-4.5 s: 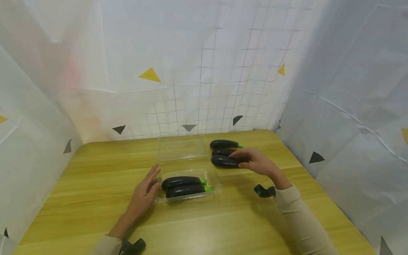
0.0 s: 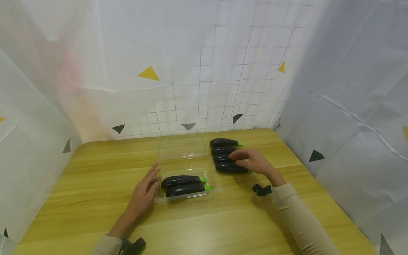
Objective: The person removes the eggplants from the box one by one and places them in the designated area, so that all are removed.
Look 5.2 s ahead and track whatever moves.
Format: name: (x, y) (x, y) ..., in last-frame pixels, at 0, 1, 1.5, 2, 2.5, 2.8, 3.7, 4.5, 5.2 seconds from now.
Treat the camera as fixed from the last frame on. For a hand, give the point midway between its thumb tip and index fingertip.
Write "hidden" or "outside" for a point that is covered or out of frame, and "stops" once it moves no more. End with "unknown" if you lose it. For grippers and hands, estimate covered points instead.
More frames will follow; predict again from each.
right hand: (237, 160) (222, 158) (213, 159) (207, 160) (201, 161) (199, 161) (190, 167) (186, 177) (185, 178)

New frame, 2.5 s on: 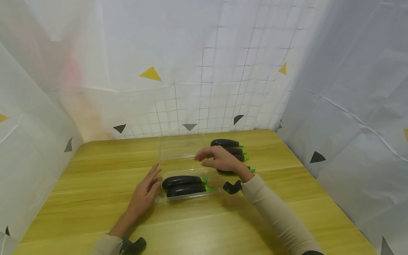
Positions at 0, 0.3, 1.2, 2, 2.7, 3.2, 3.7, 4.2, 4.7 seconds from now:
dark purple eggplant: (183, 181) (183, 181) (183, 181) (183, 181) (183, 181) (182, 177) (182, 174) (183, 173) (186, 171)
right hand: (202, 161) (200, 161) (191, 167) (187, 177) (186, 178) (185, 175) (185, 172) (186, 170) (189, 169)

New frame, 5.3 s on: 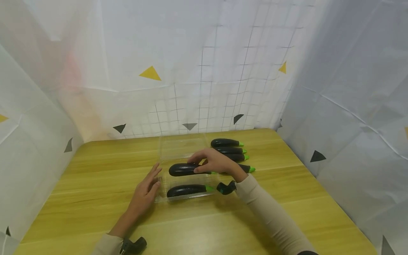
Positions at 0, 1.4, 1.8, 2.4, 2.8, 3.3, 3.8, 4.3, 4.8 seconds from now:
dark purple eggplant: (191, 169) (206, 167) (210, 167) (216, 167) (220, 167) (226, 168) (230, 168) (234, 169) (234, 170)
right hand: (195, 167) (211, 165) (215, 165) (221, 166) (226, 166) (231, 167) (235, 168) (240, 168) (241, 169)

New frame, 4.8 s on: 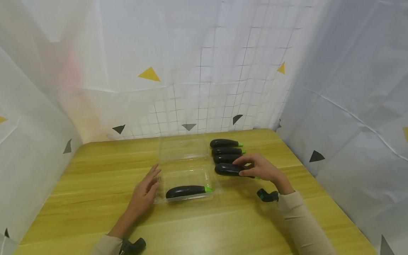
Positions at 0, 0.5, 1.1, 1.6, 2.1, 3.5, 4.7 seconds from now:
right hand: (240, 169) (241, 170) (241, 173) (241, 174) (240, 175) (224, 162) (205, 171)

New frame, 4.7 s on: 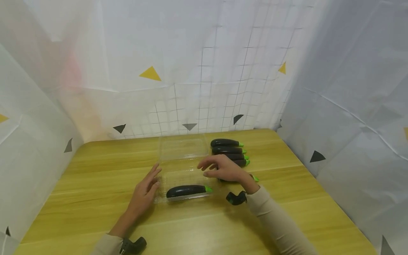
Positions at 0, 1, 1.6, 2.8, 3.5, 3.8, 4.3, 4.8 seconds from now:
dark purple eggplant: (187, 191) (187, 191) (188, 190) (187, 189) (187, 185) (187, 184) (187, 182) (191, 179)
right hand: (205, 171) (194, 185) (195, 188) (193, 188) (193, 184) (194, 182) (195, 181) (198, 178)

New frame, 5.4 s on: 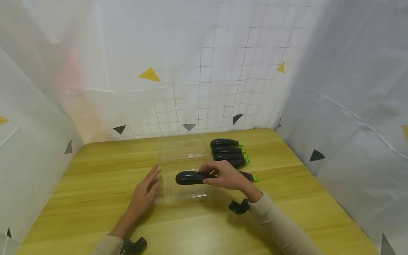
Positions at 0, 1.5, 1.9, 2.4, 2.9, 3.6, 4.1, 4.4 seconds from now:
dark purple eggplant: (198, 178) (214, 170) (215, 170) (216, 169) (220, 167) (227, 170) stops
right hand: (205, 178) (221, 171) (222, 170) (224, 169) (228, 168) (236, 170) stops

